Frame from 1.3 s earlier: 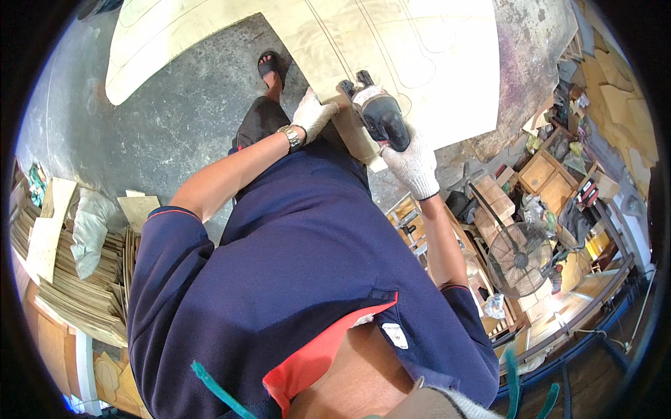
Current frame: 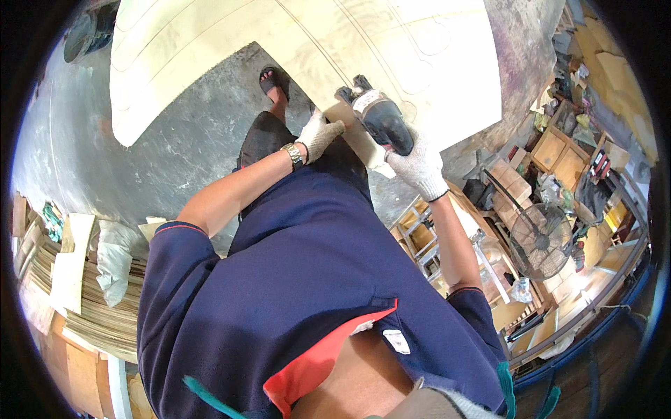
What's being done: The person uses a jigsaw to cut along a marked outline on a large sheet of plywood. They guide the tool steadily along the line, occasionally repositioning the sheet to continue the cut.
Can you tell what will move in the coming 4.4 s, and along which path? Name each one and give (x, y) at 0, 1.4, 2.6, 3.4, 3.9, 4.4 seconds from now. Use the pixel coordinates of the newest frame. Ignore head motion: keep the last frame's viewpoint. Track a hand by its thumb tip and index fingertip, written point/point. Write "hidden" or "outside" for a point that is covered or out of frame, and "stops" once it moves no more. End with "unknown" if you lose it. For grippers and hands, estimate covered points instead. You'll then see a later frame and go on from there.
blue and black jigsaw: (382, 117) (378, 109) (375, 99) (374, 94) (372, 91) (370, 88)
left hand: (340, 124)/(339, 110) (342, 118)/(350, 114) (346, 117)/(352, 119) stops
right hand: (388, 150)/(393, 129) (386, 143)/(391, 123) (383, 130)/(385, 111) (379, 124)/(385, 104) (377, 121)/(382, 103) (374, 120)/(382, 99)

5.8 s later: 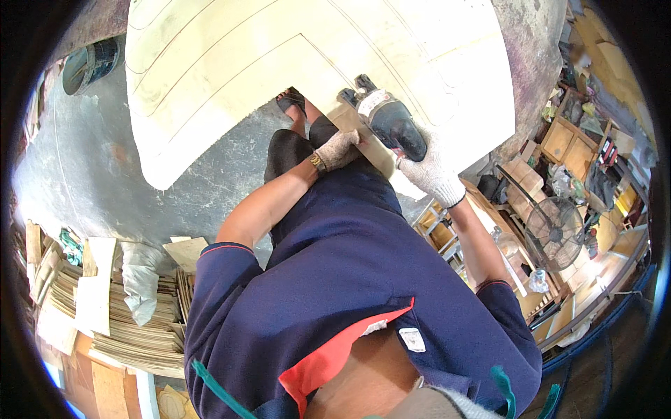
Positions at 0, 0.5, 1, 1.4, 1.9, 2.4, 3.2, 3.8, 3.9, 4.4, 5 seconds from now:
blue and black jigsaw: (390, 120) (387, 117) (388, 112) (388, 110) (388, 102) (391, 107) (393, 109) (393, 111) (390, 105) (390, 104) (389, 98)
left hand: (360, 146)/(365, 137) (359, 142)/(365, 130) (361, 142)/(368, 131) (365, 141)/(371, 133) (373, 128)/(378, 121) (378, 135)/(384, 132) (371, 132)/(372, 125) (374, 137)/(374, 127) (373, 133)/(373, 124) (374, 133)/(378, 123) (376, 135)/(379, 124)
right hand: (399, 153)/(397, 133) (399, 150)/(396, 129) (398, 148)/(400, 134) (396, 145)/(403, 117) (404, 129)/(406, 114) (409, 139)/(410, 122) (411, 143)/(412, 127) (410, 146)/(410, 129) (407, 141)/(409, 124) stops

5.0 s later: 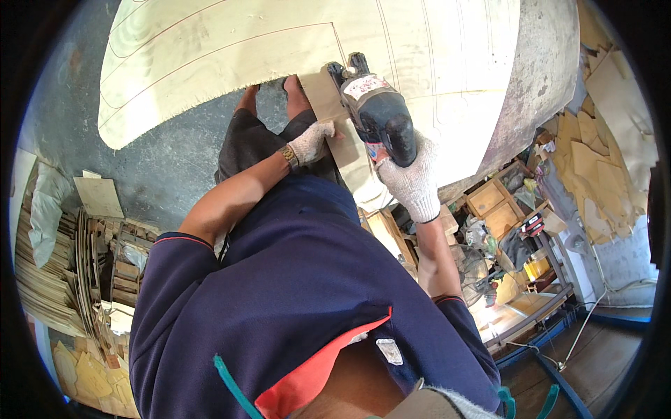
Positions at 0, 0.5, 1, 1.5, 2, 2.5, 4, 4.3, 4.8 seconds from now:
blue and black jigsaw: (377, 110) (377, 108) (375, 107) (371, 107) (370, 103) (372, 102) (371, 97) (372, 94) (367, 110)
left hand: (332, 135)/(339, 126) (330, 136)/(341, 129) (332, 138)/(342, 132) (328, 139)/(337, 135) (331, 147)/(336, 142) (332, 150)/(337, 141) (317, 86)/(345, 94) (322, 87)/(345, 91) (325, 98)/(348, 101)
right hand: (379, 154)/(383, 138) (379, 152)/(383, 135) (378, 151)/(383, 135) (376, 148)/(380, 129) (376, 146)/(382, 130) (377, 145)/(382, 128) (378, 141)/(382, 125) (379, 139)/(382, 123) (374, 158)/(381, 136)

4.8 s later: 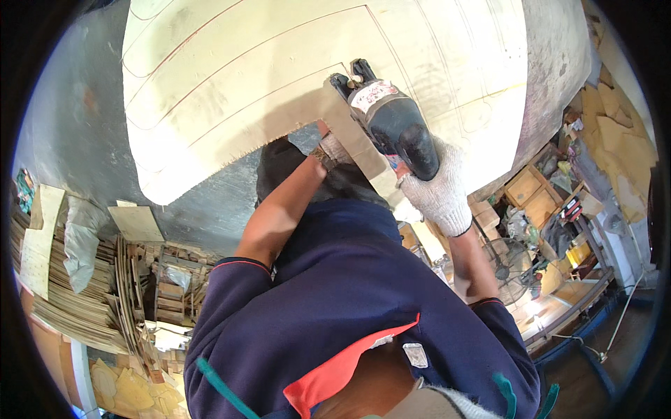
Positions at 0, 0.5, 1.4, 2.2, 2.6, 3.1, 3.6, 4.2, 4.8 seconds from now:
blue and black jigsaw: (389, 120) (391, 117) (389, 114) (389, 112) (389, 113) (387, 110) (387, 108) (385, 106) (387, 115)
right hand: (403, 169)/(407, 145) (405, 167)/(405, 145) (397, 158)/(405, 144) (396, 163)/(404, 138) (392, 160)/(404, 141) (388, 156)/(401, 135) (391, 153)/(400, 137) (392, 149)/(399, 134) (395, 158)/(401, 140)

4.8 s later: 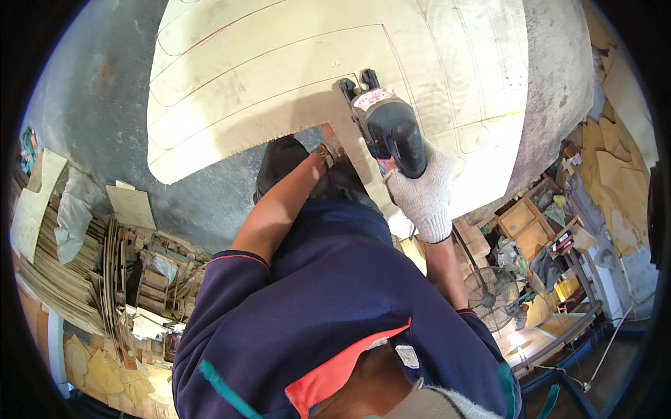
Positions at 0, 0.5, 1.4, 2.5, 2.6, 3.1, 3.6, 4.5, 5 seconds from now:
blue and black jigsaw: (387, 126) (413, 168) (463, 138) (466, 156) stops
thin wood strip: hidden hidden (93, 251) (431, 177) (492, 191) (416, 219) (445, 221) hidden hidden
left hand: (346, 109)/(367, 107) (298, 112)/(290, 102) (97, 241)/(97, 244) (419, 15)/(456, 64) (433, 34)/(467, 80) (426, 97)/(447, 122) (414, 170)/(424, 176) (306, 202)/(307, 191) (211, 240)/(144, 237)
right hand: (390, 166)/(397, 151) (413, 209)/(418, 189) (477, 162)/(476, 151) (411, 204)/(409, 195) (424, 216)/(423, 206) (395, 211)/(391, 207) (439, 226)/(434, 219) (504, 176)/(526, 190) (532, 193)/(566, 203)

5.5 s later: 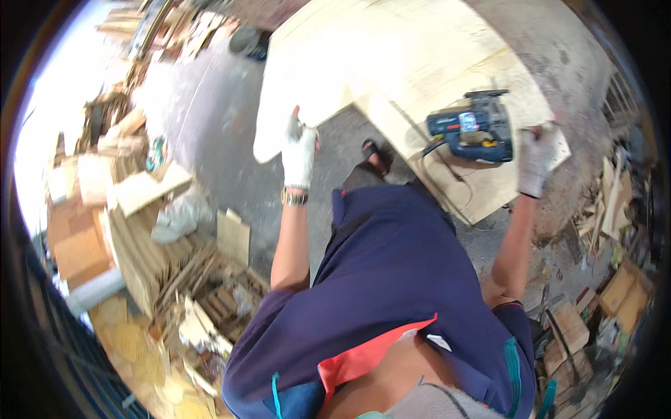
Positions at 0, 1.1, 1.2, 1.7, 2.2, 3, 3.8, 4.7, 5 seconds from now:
large marked plywood sheet: (393, 58) (439, 67) (430, 62) (421, 50) (408, 42) (429, 59) (437, 57) (415, 35) (409, 38)
left hand: (311, 131)/(294, 106) (397, 55)/(399, 34) (398, 57)/(401, 36) (410, 60)/(413, 40) (400, 28)/(384, 12) (380, 29)/(362, 19) (378, 29)/(361, 17) (384, 33)/(365, 19) (392, 33)/(371, 19)
right hand: (523, 132)/(548, 119) (467, 144)/(486, 149) (469, 147)/(489, 153) (475, 163)/(502, 171) (519, 197)/(533, 210) (505, 197)/(519, 215) (503, 192)/(517, 210) (507, 195)/(520, 214) (513, 200)/(519, 213)

